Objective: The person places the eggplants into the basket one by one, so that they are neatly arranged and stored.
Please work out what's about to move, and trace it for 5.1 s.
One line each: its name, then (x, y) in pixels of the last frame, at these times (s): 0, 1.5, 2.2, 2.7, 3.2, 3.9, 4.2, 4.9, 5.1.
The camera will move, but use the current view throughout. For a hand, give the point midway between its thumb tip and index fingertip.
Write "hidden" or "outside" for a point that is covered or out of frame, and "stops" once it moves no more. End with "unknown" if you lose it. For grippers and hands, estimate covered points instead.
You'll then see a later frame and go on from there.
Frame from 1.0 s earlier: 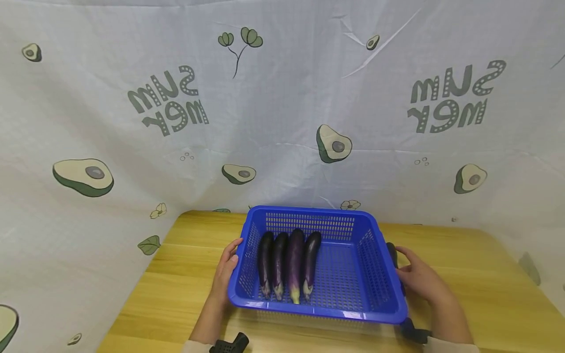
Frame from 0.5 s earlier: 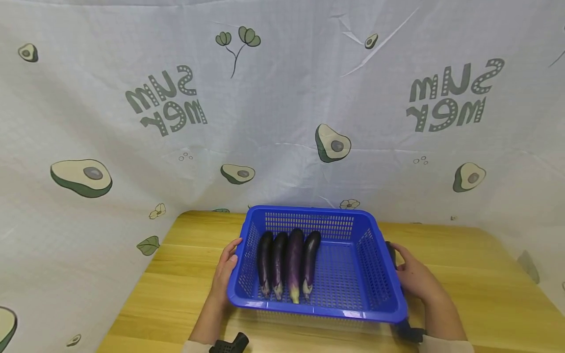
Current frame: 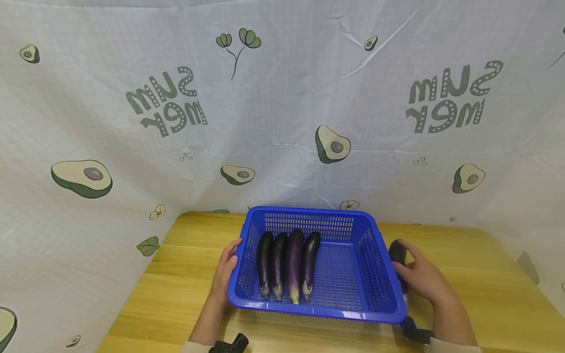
purple eggplant with a pale cream stem cap: (399, 263) (404, 255) (355, 241) (333, 248) (325, 261) (322, 270) stops
right hand: (409, 253) (416, 231) (362, 216) (339, 228) (331, 243) (329, 251) (330, 251) (347, 221) (371, 215)

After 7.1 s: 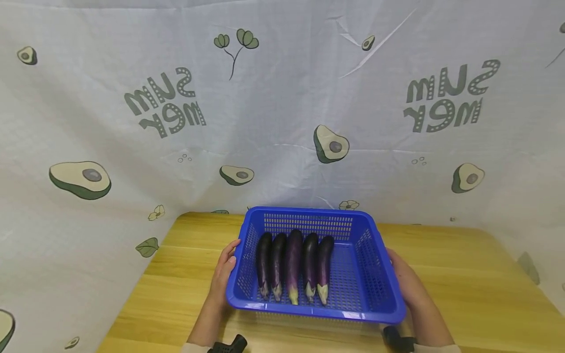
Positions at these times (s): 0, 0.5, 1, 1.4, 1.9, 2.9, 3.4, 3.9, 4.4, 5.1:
dark purple eggplant with a grayish stem cap: hidden hidden hidden (406, 270) (420, 258) (365, 241) (336, 245) (334, 256) (336, 258) (337, 267)

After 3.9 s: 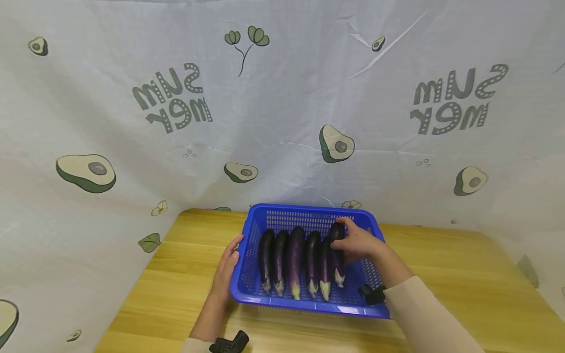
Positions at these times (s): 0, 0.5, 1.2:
dark purple eggplant with a grayish stem cap: (337, 255) (339, 257) (340, 267)
right hand: (346, 235) (351, 238) (350, 247)

